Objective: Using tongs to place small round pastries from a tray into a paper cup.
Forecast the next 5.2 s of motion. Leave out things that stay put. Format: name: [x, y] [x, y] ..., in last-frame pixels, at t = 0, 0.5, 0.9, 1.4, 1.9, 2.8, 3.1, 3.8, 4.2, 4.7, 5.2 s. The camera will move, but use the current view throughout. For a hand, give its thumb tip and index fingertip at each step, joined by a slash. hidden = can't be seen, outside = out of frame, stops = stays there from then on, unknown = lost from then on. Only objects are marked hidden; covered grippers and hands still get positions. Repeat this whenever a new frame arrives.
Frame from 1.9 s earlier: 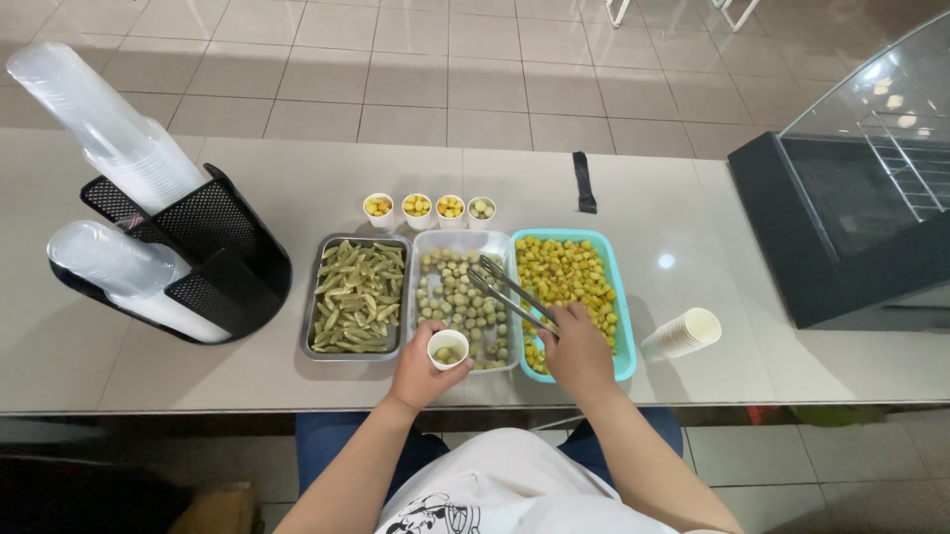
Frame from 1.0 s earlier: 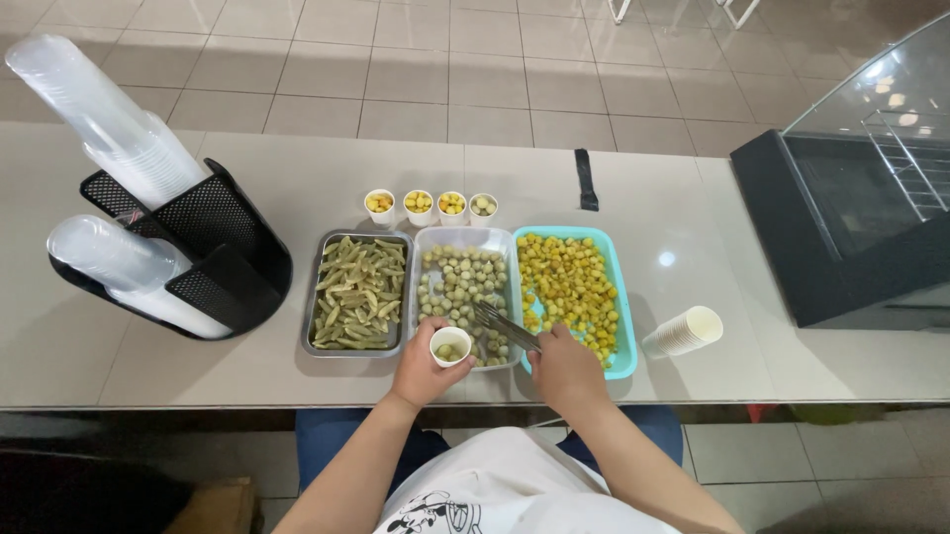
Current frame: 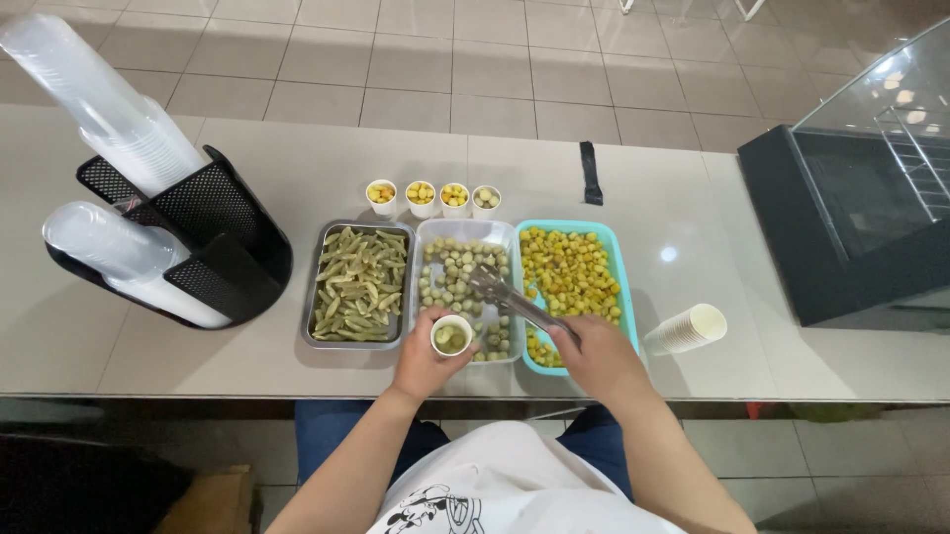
metal tongs: [521, 304] [492, 341] [461, 303] [466, 288] [493, 280] [511, 321] [489, 298] [483, 288] [499, 278] [508, 288] [505, 329]
right hand: [552, 330]/[556, 326] [514, 345]/[523, 355] [474, 326]/[483, 317] [478, 310]/[476, 323] [510, 318]/[513, 309] [534, 336]/[550, 357] [502, 327]/[510, 338] [489, 306]/[490, 322] [517, 322]/[527, 329] [541, 326]/[557, 303] [529, 334]/[553, 352]

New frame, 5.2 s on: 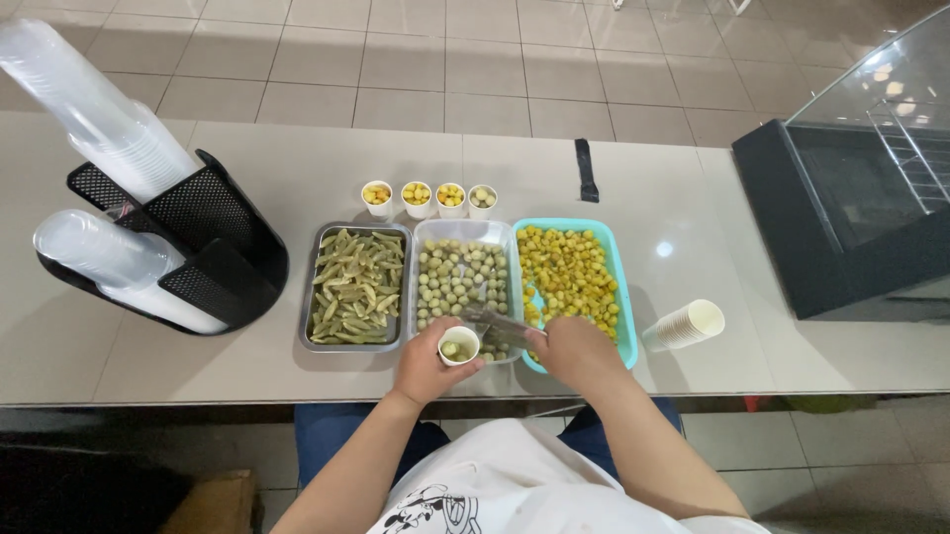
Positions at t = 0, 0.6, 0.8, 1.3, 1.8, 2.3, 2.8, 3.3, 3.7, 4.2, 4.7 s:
metal tongs: [505, 328] [456, 292] [460, 288] [499, 274] [520, 268] [505, 280] [502, 280] [512, 279] [528, 312] [533, 308] [505, 313]
right hand: [529, 333]/[553, 350] [469, 311]/[468, 326] [473, 309]/[469, 322] [518, 311]/[528, 299] [542, 312]/[552, 294] [522, 316]/[536, 306] [516, 313]/[529, 304] [530, 314]/[542, 302] [565, 342]/[563, 323] [570, 341]/[572, 318] [523, 329]/[537, 349]

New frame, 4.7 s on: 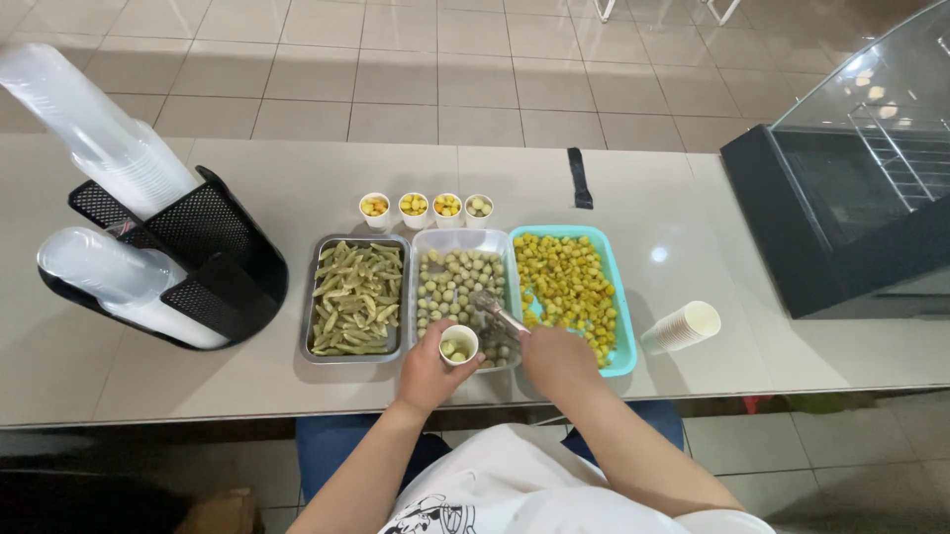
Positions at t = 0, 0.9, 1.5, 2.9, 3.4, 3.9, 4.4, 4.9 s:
metal tongs: [505, 319] [480, 293] [500, 313] [461, 289] [464, 288] [504, 283] [507, 283] [518, 288]
right hand: [523, 335]/[537, 355] [482, 310]/[483, 322] [524, 342]/[534, 329] [471, 306]/[468, 328] [476, 309]/[474, 323] [523, 323]/[529, 311] [531, 329]/[540, 308] [540, 326]/[551, 305]

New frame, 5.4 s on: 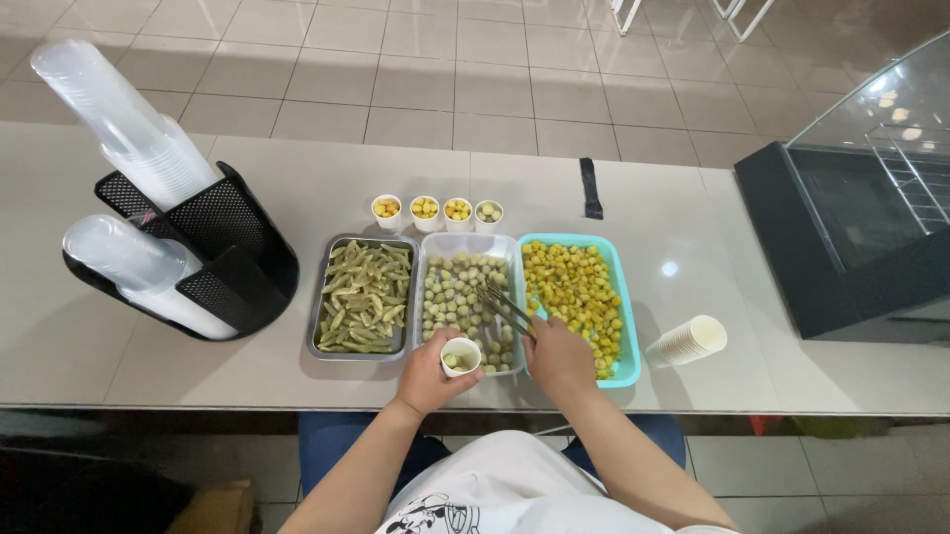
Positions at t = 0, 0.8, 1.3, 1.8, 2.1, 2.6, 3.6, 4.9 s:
metal tongs: [509, 310] [520, 312] [520, 336] [522, 319] [497, 338] [464, 303] [512, 287] [493, 295]
white paper cup: [460, 357] [454, 342] [444, 329] [448, 342] [452, 355] [453, 359] stops
small round green pastry: hidden [474, 288] [452, 317] [456, 339] [461, 355] [461, 360] stops
left hand: [483, 372]/[461, 339] [478, 356]/[454, 324] [470, 341]/[444, 307] [469, 357]/[449, 322] [474, 371]/[451, 333] [477, 375]/[453, 338] [478, 370]/[456, 334] [482, 378]/[461, 339]
right hand: [526, 339]/[536, 322] [549, 343]/[554, 320] [558, 368]/[557, 337] [552, 343]/[562, 335] [521, 351]/[535, 365] [475, 322]/[471, 336] [534, 331]/[545, 318] [508, 321]/[511, 305]

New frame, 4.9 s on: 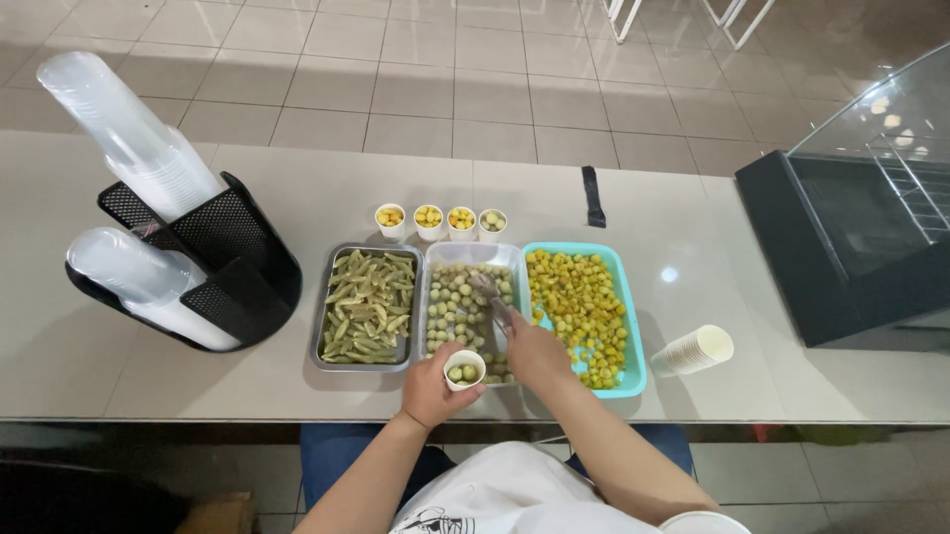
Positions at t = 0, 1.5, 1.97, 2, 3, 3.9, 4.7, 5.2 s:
metal tongs: [496, 304] [519, 308] [491, 343] [488, 338] [490, 295] [508, 314] [500, 319] [531, 329]
white paper cup: [463, 371] [462, 366] [462, 369] [462, 368] [460, 368] [460, 364] [459, 364] [457, 350]
small round green pastry: [469, 372] [468, 368] [469, 369] [469, 369] [467, 369] [466, 365] [466, 363] [463, 347]
left hand: [486, 387]/[465, 348] [484, 383]/[460, 346] [485, 384]/[462, 346] [485, 384]/[462, 346] [482, 384]/[459, 348] [480, 379]/[458, 344] [481, 379]/[456, 342] [480, 364]/[450, 329]
right hand: [511, 330]/[514, 314] [550, 342]/[556, 315] [513, 353]/[527, 369] [508, 351]/[522, 367] [513, 332]/[516, 336] [535, 345]/[549, 337] [525, 344]/[536, 335] [571, 353]/[570, 342]

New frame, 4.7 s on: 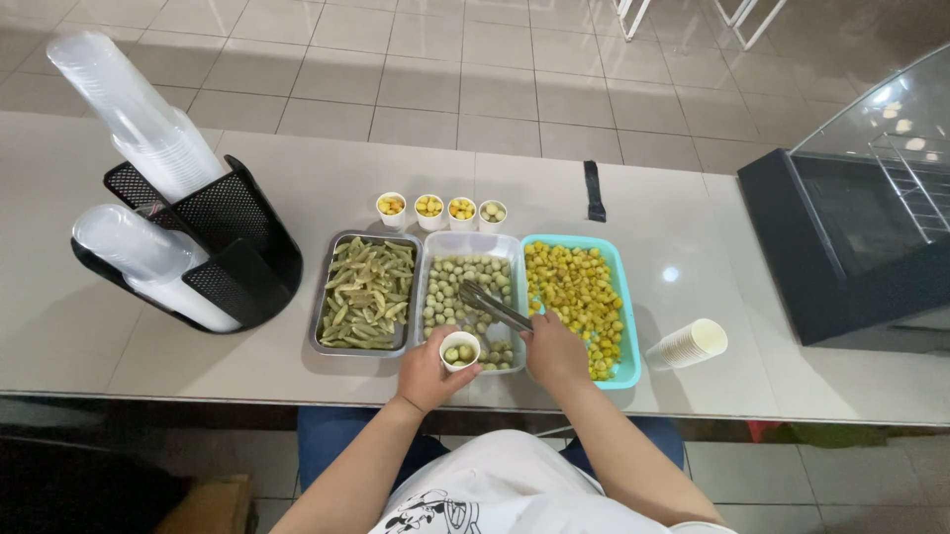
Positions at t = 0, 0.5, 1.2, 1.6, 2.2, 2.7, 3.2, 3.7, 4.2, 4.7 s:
metal tongs: [500, 309] [531, 318] [517, 319] [475, 300] [472, 296] [509, 291] [523, 290] [506, 304] [481, 286] [490, 290]
right hand: [525, 334]/[536, 326] [570, 343]/[570, 332] [541, 331]/[553, 353] [489, 322]/[498, 338] [483, 317]/[478, 333] [534, 332]/[544, 321] [556, 331]/[564, 326] [525, 344]/[526, 346] [484, 317]/[489, 336] [495, 327]/[504, 331]

